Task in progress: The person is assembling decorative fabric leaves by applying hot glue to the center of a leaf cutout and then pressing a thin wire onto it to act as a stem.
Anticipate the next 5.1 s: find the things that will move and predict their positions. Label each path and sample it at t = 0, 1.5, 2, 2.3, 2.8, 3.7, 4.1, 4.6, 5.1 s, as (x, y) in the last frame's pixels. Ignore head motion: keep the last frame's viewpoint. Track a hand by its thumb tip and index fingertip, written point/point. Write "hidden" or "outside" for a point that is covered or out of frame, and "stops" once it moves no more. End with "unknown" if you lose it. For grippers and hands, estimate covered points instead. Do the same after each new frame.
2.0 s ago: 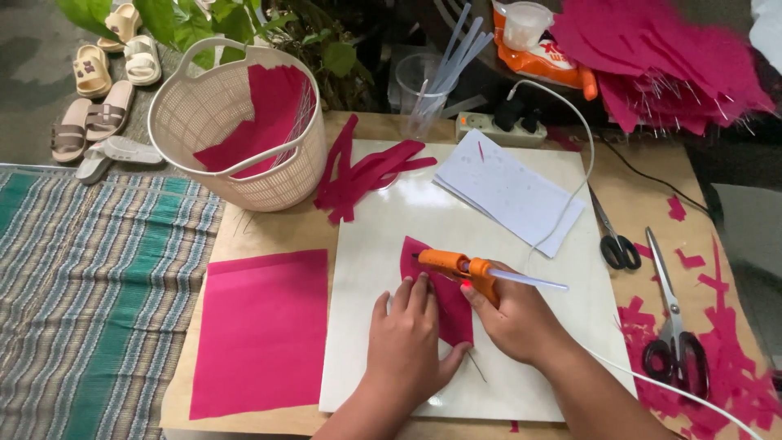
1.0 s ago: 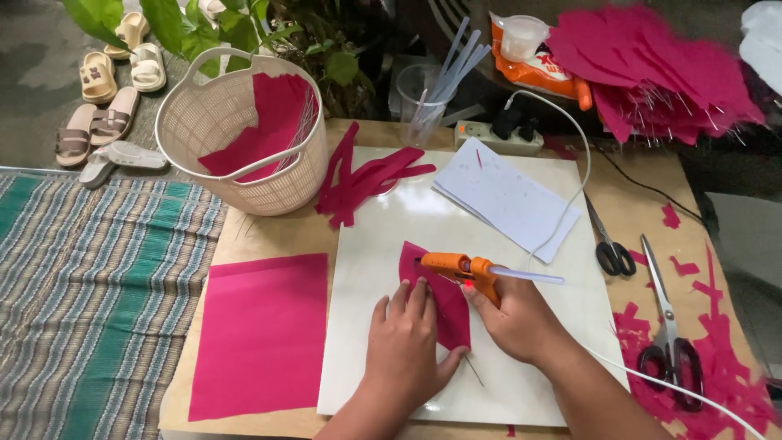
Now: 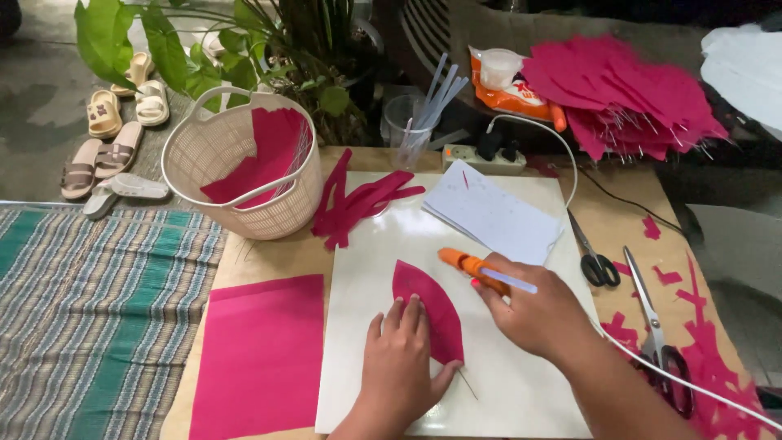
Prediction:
orange hot glue gun: (479, 268) (521, 230) (510, 226) (489, 212) (489, 218) (478, 217) stops
stack of white paper: (494, 214) (494, 214) (494, 214) (459, 190) (455, 204) (447, 206) stops
left hand: (459, 365)/(422, 308) (461, 366)/(412, 307) (461, 363)/(412, 303) (463, 362)/(413, 302) (463, 363)/(412, 304) (461, 362)/(410, 303) (461, 362)/(415, 306) (413, 322)/(416, 306) (413, 320)/(415, 305)
right hand: (481, 288)/(481, 281) (554, 227)/(546, 213) (559, 244)/(544, 241) (538, 228)/(523, 225) (537, 227)/(522, 227) (745, 175)/outside outside (387, 194)/(364, 183) (377, 172)/(367, 179)

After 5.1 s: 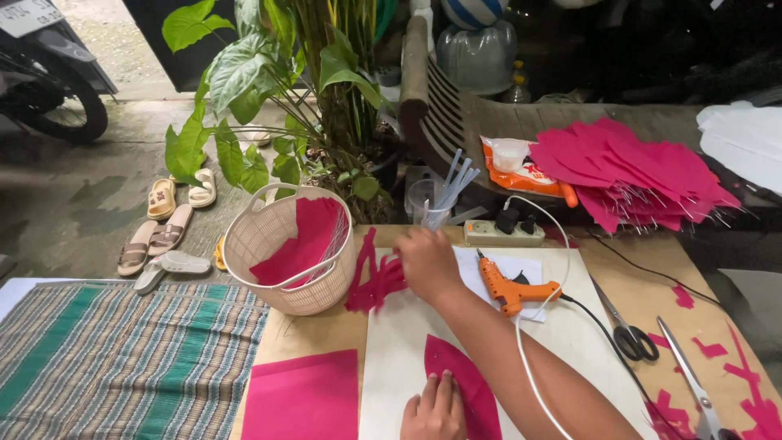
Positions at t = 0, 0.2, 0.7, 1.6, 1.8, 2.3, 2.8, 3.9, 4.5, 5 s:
pink fabric leaf with wire stem: (463, 386) (464, 385) (468, 387) (470, 398) (468, 399) (468, 402) (467, 401) (459, 389) (469, 407) (470, 399)
narrow pink fabric strip: (396, 263) (405, 243) (506, 333) (489, 419) (489, 420) (489, 423) (488, 423) outside (496, 432) (495, 429)
left hand: (450, 396)/(451, 379) (451, 396)/(452, 378) outside/(459, 382) stops
right hand: (410, 250)/(400, 256) (411, 230)/(406, 230) (514, 364)/(512, 342) (459, 382)/(448, 365) (460, 381)/(448, 368) (461, 382)/(445, 372) (460, 383)/(447, 369) (471, 388)/(444, 359) (469, 387)/(443, 357) (479, 388)/(450, 346)

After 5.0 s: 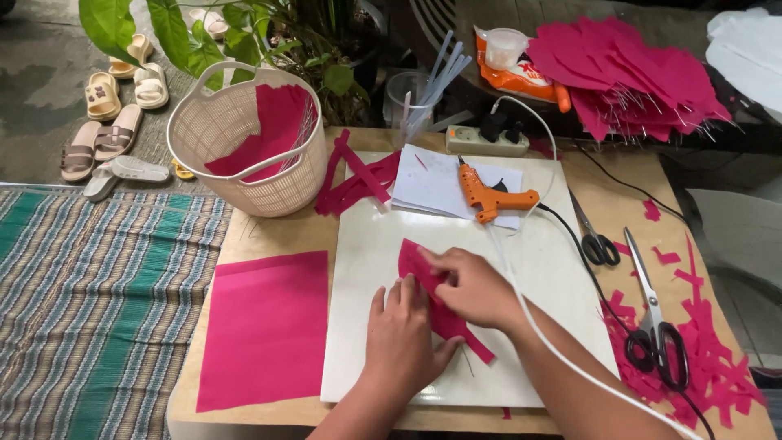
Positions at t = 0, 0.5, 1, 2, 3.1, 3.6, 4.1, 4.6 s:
pink fabric leaf with wire stem: (434, 297) (438, 292) (441, 292) (441, 292) (447, 292) (447, 292) (449, 293) (458, 296)
narrow pink fabric strip: (455, 323) (449, 302) (446, 302) (446, 302) (447, 304) (445, 305) (445, 302) (454, 307)
left hand: (462, 342)/(423, 284) (424, 311)/(416, 300) (407, 299)/(406, 286) (407, 299)/(408, 285) (441, 296)/(412, 288) (443, 294)/(415, 287) (448, 294)/(417, 286) (451, 285)/(424, 276)
right hand: (443, 286)/(417, 248) (486, 326)/(482, 302) (492, 320)/(491, 310) (497, 316)/(485, 313) (497, 325)/(483, 322) (490, 324)/(465, 309) (492, 326)/(465, 308) (625, 207)/(619, 181)

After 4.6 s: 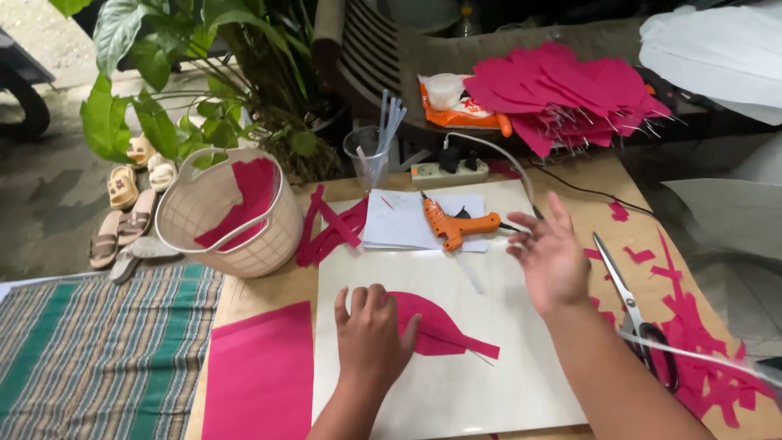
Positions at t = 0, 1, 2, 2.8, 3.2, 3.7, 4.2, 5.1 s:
orange hot glue gun: (447, 225) (446, 228) (451, 221) (466, 232) (431, 289) (422, 296) (427, 294) (438, 285)
pink fabric leaf with wire stem: (426, 325) (418, 323) (407, 324) (394, 322) (397, 323) (392, 319) (397, 320) (396, 312)
narrow pink fabric strip: (447, 335) (366, 283) (331, 268) stops
left hand: (417, 316)/(390, 311) (354, 289)/(354, 290) (402, 327)/(381, 296) (401, 328)/(338, 279) (400, 329)/(340, 281) (404, 326)/(322, 273) (388, 325)/(361, 306) (413, 330)/(369, 282)
right hand: (555, 219)/(553, 194) (469, 245)/(462, 219) (467, 238)/(467, 214) (467, 248)/(459, 254) (428, 299)/(426, 307) (420, 306)/(422, 317) (426, 302)/(427, 310) (438, 295)/(437, 298)

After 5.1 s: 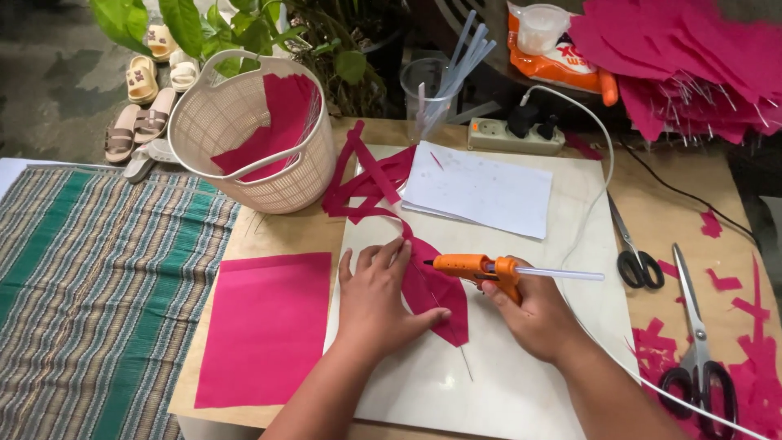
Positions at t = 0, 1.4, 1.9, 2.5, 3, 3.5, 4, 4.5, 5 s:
orange hot glue gun: (486, 269) (472, 271) (470, 277) (471, 277) (480, 279) (480, 283) (484, 284) (480, 290) (489, 288)
right hand: (487, 283)/(483, 284) (469, 284)/(483, 294) (471, 292)/(484, 297) (472, 292)/(488, 299) (481, 292)/(492, 298) (482, 296)/(496, 303) (485, 298)/(496, 304) (482, 304)/(497, 311) (493, 302)/(505, 307)

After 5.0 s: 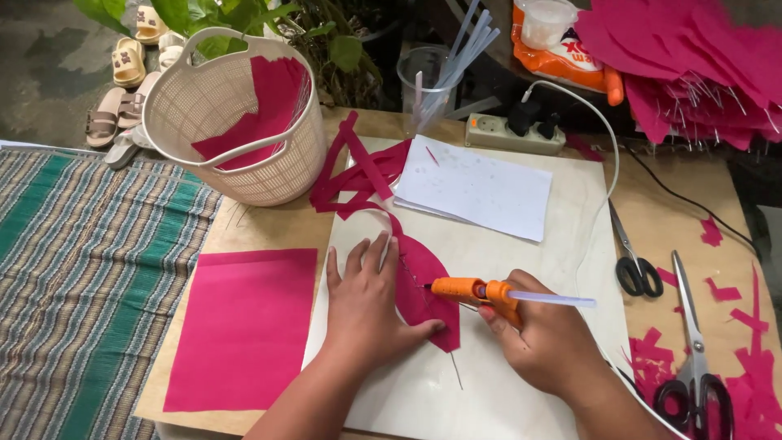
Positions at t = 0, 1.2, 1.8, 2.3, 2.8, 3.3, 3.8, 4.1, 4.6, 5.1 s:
orange hot glue gun: (483, 292) (484, 299) (487, 301) (486, 306) (485, 308) (521, 269) (484, 213) (467, 199) (476, 203) (476, 203)
narrow pink fabric strip: (379, 207) (379, 207) (379, 207) (379, 207) (379, 207) (379, 207) (379, 207) (379, 207) (376, 207) (391, 219)
left hand: (445, 327)/(390, 239) (450, 334)/(390, 238) (449, 334)/(390, 238) (449, 332)/(390, 238) (450, 334)/(390, 237) (448, 335)/(389, 237) (446, 331)/(390, 241) (435, 314)/(389, 239) (384, 279)/(386, 248) (394, 279)/(389, 258)
right hand: (486, 307)/(499, 312) (488, 317)/(505, 324) (492, 318)/(507, 324) (490, 324)/(509, 332) (491, 330)/(503, 328) (523, 290)/(531, 270) (511, 236)/(506, 204) (501, 217)/(490, 165) (378, 227)/(399, 213) (409, 241)/(412, 219)

